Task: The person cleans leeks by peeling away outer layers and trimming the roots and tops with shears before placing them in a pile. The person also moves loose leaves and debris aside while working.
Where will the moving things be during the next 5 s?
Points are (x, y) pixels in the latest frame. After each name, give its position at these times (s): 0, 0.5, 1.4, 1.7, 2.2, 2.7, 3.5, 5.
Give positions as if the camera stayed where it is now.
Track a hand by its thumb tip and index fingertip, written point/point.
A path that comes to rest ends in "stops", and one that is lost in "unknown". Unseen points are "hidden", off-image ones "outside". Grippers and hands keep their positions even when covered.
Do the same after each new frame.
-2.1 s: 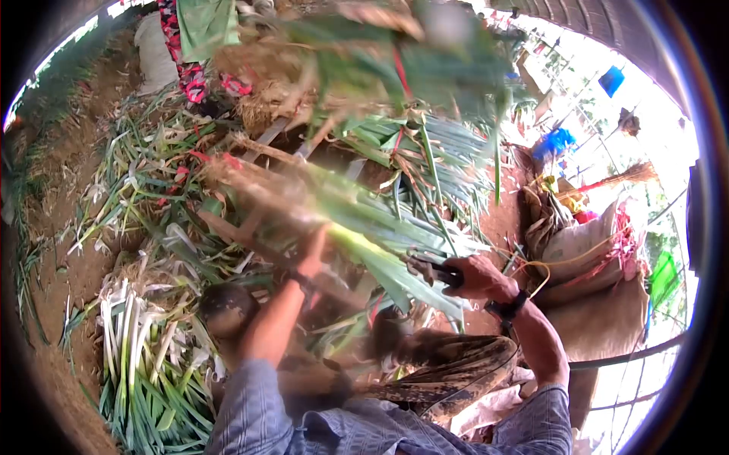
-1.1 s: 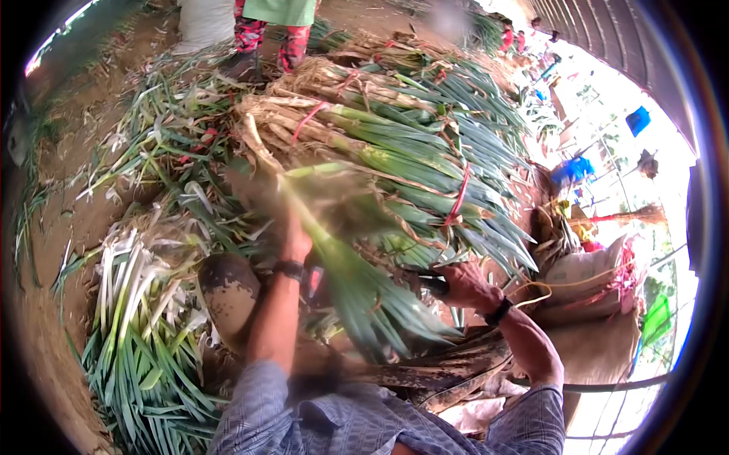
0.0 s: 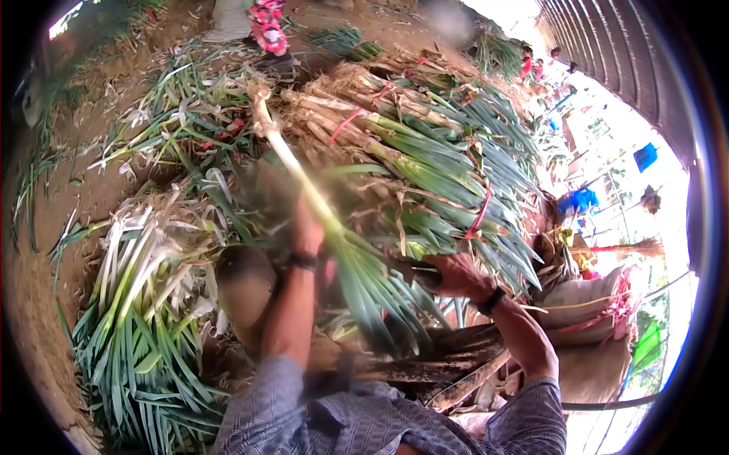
black-handled metal tool: (417, 272) (429, 298) (396, 205) (400, 198) (417, 257) (419, 236) (410, 220) (414, 274)
leek with green leaves: (321, 212) (334, 216) (331, 192) (329, 194) (326, 209) (343, 197) (342, 207) (114, 211)
left hand: (294, 183)/(312, 187) (306, 178)/(321, 180) (329, 189)/(339, 187) (316, 188)/(335, 187) (319, 200)/(321, 198) (337, 193)/(333, 184) (346, 209)/(344, 210) (94, 185)/(95, 179)
right hand: (428, 281)/(426, 265) (449, 307)/(444, 293) (399, 218)/(405, 194) (402, 216)/(405, 190) (427, 277)/(427, 258) (423, 254)/(429, 233) (415, 240)/(419, 217) (430, 293)/(425, 273)

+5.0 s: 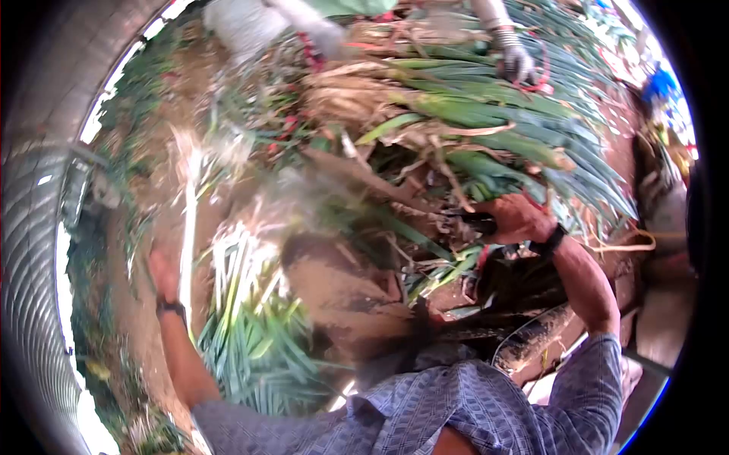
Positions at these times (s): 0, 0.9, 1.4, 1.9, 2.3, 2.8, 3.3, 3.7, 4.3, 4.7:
black-handled metal tool: (467, 221) (507, 205) (493, 189) (471, 179) (486, 181) (512, 194) (507, 199) (496, 211) (432, 174) (500, 219)
leek with green leaves: hidden hidden hidden hidden hidden (411, 160) (421, 181) (409, 185) stops
left hand: (166, 234)/(167, 230) (354, 370)/(363, 379) (356, 378)/(365, 387) (349, 369)/(356, 377) (384, 176)/(390, 175) (397, 153)/(397, 154) (427, 183)/(428, 180) (401, 167)/(402, 174) (402, 174)/(408, 176) (404, 174)/(387, 164)
right hand: (489, 241)/(481, 217) (517, 228)/(521, 213) (511, 210)/(513, 196) (493, 196)/(493, 186) (505, 202)/(507, 188) (525, 217)/(526, 196) (518, 221)/(521, 202) (505, 231)/(505, 210) (445, 195)/(447, 172) (509, 236)/(511, 221)

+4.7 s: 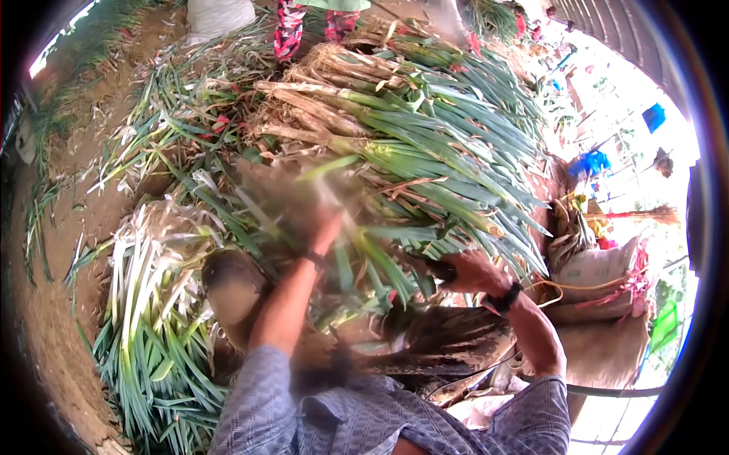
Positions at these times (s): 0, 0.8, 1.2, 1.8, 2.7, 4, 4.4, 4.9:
black-handled metal tool: (433, 267) (423, 287) (428, 283) (431, 279) (420, 269) (408, 248) (419, 250) (450, 269)
leek with green leaves: (344, 225) (345, 229) (344, 224) (343, 220) (343, 213) (351, 234) stops
left hand: (338, 208)/(323, 195) (349, 215)/(329, 202) (337, 202)/(336, 206) (330, 199)/(334, 196) (324, 193)/(338, 194) (341, 226)/(335, 229) (332, 192)/(328, 196) (340, 190)/(339, 192)
right hand: (442, 283)/(443, 270) (435, 301)/(435, 286) (439, 303)/(439, 284) (443, 297)/(444, 281) (428, 286)/(428, 266) (416, 267)/(415, 249) (428, 269)/(425, 253) (462, 284)/(461, 274)

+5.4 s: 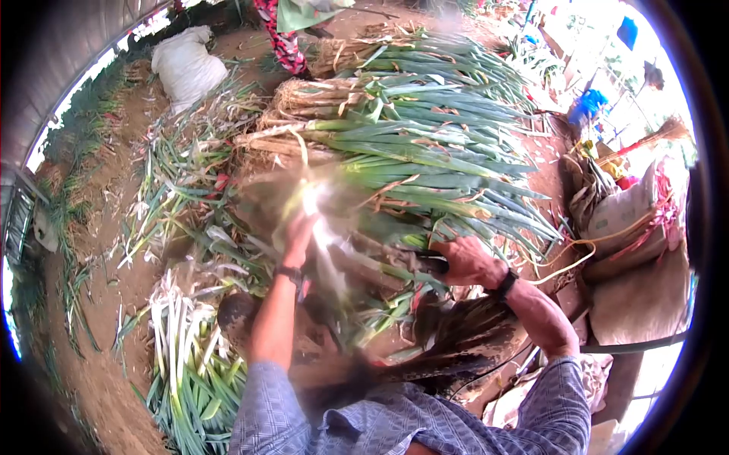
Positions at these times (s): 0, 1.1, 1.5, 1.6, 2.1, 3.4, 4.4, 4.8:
black-handled metal tool: (424, 263) (393, 243) (392, 250) (388, 251) (387, 254) (402, 274) (386, 253) (398, 248)
leek with green leaves: (325, 239) (325, 235) (307, 231) (308, 232) (306, 248) (287, 225) (287, 212) (290, 217)
left hand: (313, 214)/(313, 214) (306, 214)/(306, 209) (288, 207)/(294, 205) (287, 206)/(296, 202) (268, 201)/(284, 201) (200, 173)/(236, 185) (235, 166)/(246, 170) (241, 171)/(255, 172)
right hand: (438, 274)/(435, 254) (405, 260)/(401, 236) (408, 262)/(405, 241) (405, 262)/(403, 241) (401, 267)/(395, 248) (421, 281)/(407, 261) (402, 265)/(395, 242) (410, 265)/(400, 239)

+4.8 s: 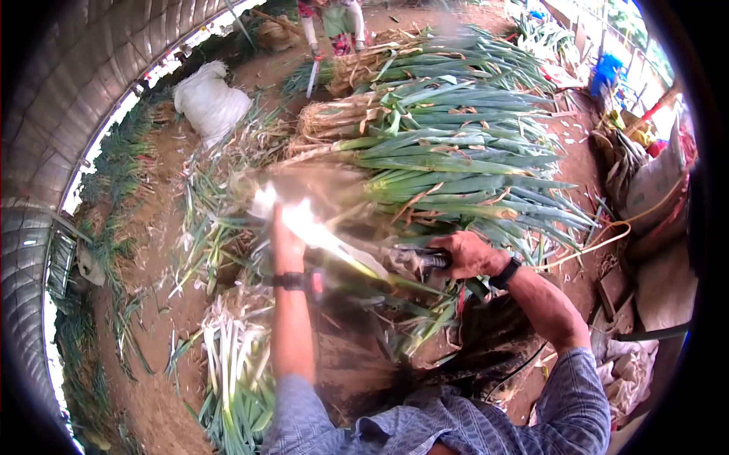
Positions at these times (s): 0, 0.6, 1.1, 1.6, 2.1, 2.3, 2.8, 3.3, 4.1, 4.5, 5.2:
black-handled metal tool: (426, 259) (419, 264) (426, 267) (447, 240) (509, 274) (532, 287) (523, 287) (483, 271) (470, 270) (455, 275) (447, 292)
leek with green leaves: (325, 239) (326, 237) (253, 229) hidden hidden hidden hidden hidden hidden hidden hidden
leek with green leaves: hidden hidden hidden hidden hidden hidden hidden (383, 257) (337, 249) (306, 257) (363, 256)
left hand: (273, 202)/(287, 201) (291, 208)/(307, 201) (204, 182)/(208, 184) (346, 207)/(342, 220) (392, 222)/(388, 217) (386, 216)/(377, 208) (408, 235)/(389, 207) (395, 270)/(389, 259) (305, 251)/(317, 239) (270, 241)/(283, 233) (347, 244)/(353, 242)
right hand: (439, 275)/(427, 251) (437, 275)/(431, 252) (444, 280)/(436, 255) (457, 263)/(454, 240) (511, 298)/(508, 273) (525, 313)/(524, 291) (520, 327)/(519, 298) (496, 280)/(497, 268) (482, 296)/(478, 267) (466, 300)/(459, 268) (460, 310)/(457, 285)

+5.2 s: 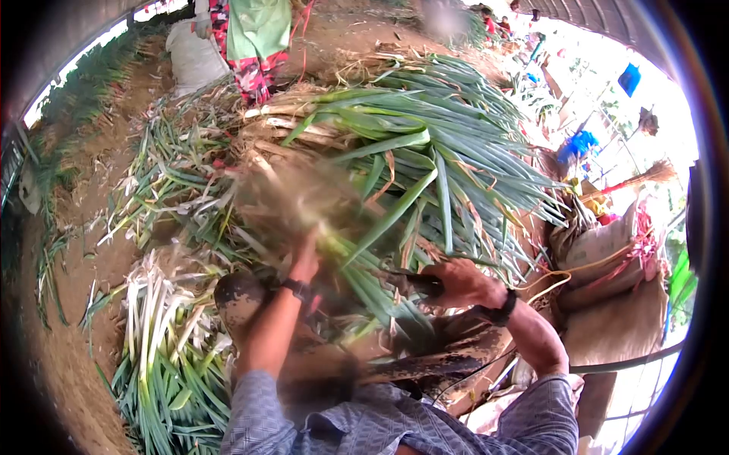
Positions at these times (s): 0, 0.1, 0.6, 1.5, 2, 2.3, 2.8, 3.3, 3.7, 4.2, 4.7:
black-handled metal tool: (415, 282) (424, 282) (552, 207) (403, 257) (405, 255) (406, 254) (395, 224) (400, 212) (390, 218) (381, 236) (375, 208)
leek with green leaves: (325, 237) (321, 239) (321, 235) (335, 227) (337, 234) (328, 228) (341, 220) (344, 217) (339, 222) (317, 207) (328, 207)
left hand: (312, 221)/(317, 221) (308, 218)/(314, 221) (304, 218)/(311, 222) (326, 224)/(330, 225) (320, 223)/(317, 218) (311, 194)/(310, 196) (339, 204)/(337, 206) (349, 211)/(342, 208) (336, 206)/(332, 202) (307, 184)/(309, 179) (320, 187)/(320, 184)
right hand: (426, 301)/(424, 278) (437, 298)/(427, 273) (533, 225)/(534, 224) (418, 269)/(423, 250) (420, 274)/(420, 256) (420, 270)/(419, 251) (404, 245)/(409, 224) (406, 232)/(415, 218) (399, 238)/(404, 217) (396, 253)/(399, 231) (382, 230)/(389, 209)

